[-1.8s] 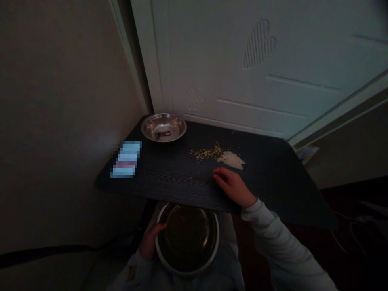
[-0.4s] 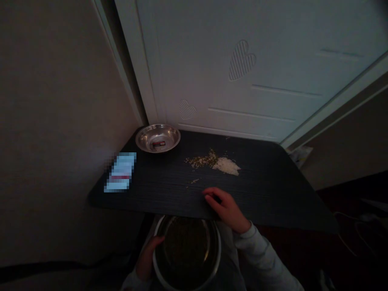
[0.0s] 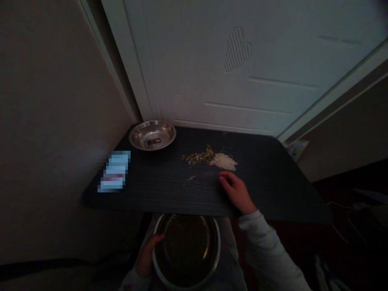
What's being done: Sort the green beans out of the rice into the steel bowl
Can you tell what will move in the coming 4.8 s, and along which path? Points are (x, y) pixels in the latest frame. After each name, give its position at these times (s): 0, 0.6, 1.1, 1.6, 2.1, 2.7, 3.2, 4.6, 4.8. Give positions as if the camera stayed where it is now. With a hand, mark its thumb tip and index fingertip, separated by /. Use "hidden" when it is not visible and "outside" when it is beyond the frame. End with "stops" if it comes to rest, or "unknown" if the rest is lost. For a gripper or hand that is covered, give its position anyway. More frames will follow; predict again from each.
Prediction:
clear plastic scraper: (212, 177) (211, 173) (198, 176) (203, 177) (201, 176) (198, 178) (195, 181) (184, 194) (183, 200)
right hand: (221, 178)/(218, 177) (218, 175)/(216, 173) (206, 175)/(204, 174) (211, 176)/(209, 176) (209, 175)/(208, 175) (207, 178)/(205, 178) (205, 181)/(203, 182) (193, 194)/(192, 195) (192, 200)/(191, 200)

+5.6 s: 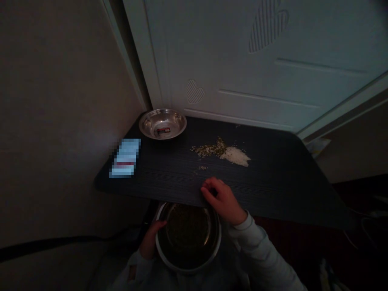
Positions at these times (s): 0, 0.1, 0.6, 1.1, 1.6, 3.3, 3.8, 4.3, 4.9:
clear plastic scraper: (194, 189) (193, 189) (205, 179) (207, 178) (209, 177) (196, 178) (189, 195) (197, 192) (219, 171)
right hand: (202, 190)/(202, 191) (202, 188)/(202, 190) (213, 181)/(214, 184) (215, 181)/(217, 183) (217, 178)/(218, 181) (203, 180)/(203, 182) (195, 196)/(196, 195) (206, 193)/(203, 193) (227, 171)/(225, 171)

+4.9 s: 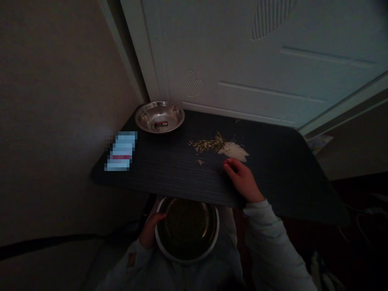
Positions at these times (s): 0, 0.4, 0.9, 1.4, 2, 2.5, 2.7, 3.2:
clear plastic scraper: (216, 166) (215, 167) (203, 171) (198, 184) (194, 194) (206, 155) (204, 155) (202, 166)
right hand: (224, 166)/(222, 166) (224, 167)/(222, 167) (211, 170)/(210, 172) (204, 185)/(205, 186) (202, 197)/(201, 197) (214, 155)/(210, 154) (210, 156)/(207, 155) (211, 169)/(207, 170)

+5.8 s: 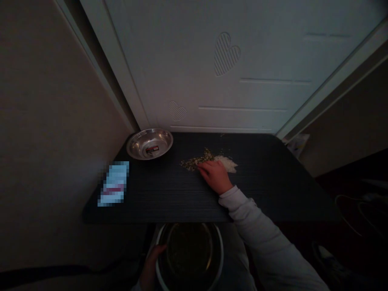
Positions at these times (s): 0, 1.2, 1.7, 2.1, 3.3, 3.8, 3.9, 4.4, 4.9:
clear plastic scraper: (192, 167) (195, 170) (188, 168) (184, 178) (199, 188) (196, 198) (193, 203) (197, 191) (196, 196)
right hand: (199, 170)/(196, 169) (203, 169)/(199, 169) (195, 169)/(192, 167) (193, 180)/(189, 179) (210, 189)/(204, 188) (205, 200)/(200, 199) (204, 205)/(199, 205) (206, 193)/(201, 191) (206, 196)/(200, 195)

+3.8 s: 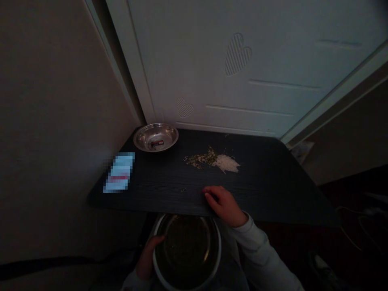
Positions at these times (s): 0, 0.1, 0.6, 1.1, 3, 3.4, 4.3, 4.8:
steel bowl of green beans: (187, 251) (186, 251) (187, 250) (185, 250) (177, 249) (181, 250) stops
clear plastic scraper: (196, 192) (194, 197) (198, 185) (197, 190) (179, 196) (203, 186) (211, 169) (206, 179)
left hand: (165, 237)/(165, 240) (166, 238)/(165, 239) (166, 235)/(167, 240) (164, 237)/(161, 241) (155, 238)/(154, 240) (161, 238)/(158, 239) (162, 239)/(160, 243) (163, 236)/(161, 239)
right hand: (206, 194)/(201, 194) (204, 199)/(200, 199) (207, 188)/(202, 186) (207, 191)/(201, 190) (187, 198)/(185, 198) (211, 186)/(211, 188) (218, 170)/(217, 171) (214, 179)/(213, 180)

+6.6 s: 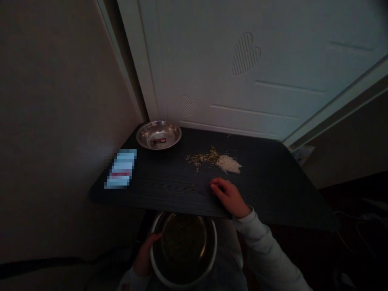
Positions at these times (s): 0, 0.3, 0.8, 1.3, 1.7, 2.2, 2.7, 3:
clear plastic scraper: (203, 186) (202, 187) (205, 185) (202, 187) (202, 188) (198, 189) (191, 200) (212, 188)
right hand: (211, 186)/(209, 187) (211, 188)/(209, 189) (213, 185)/(211, 186) (211, 186)/(209, 188) (210, 188)/(208, 189) (205, 191)/(204, 193) (198, 203)/(196, 205) (219, 191)/(217, 191)

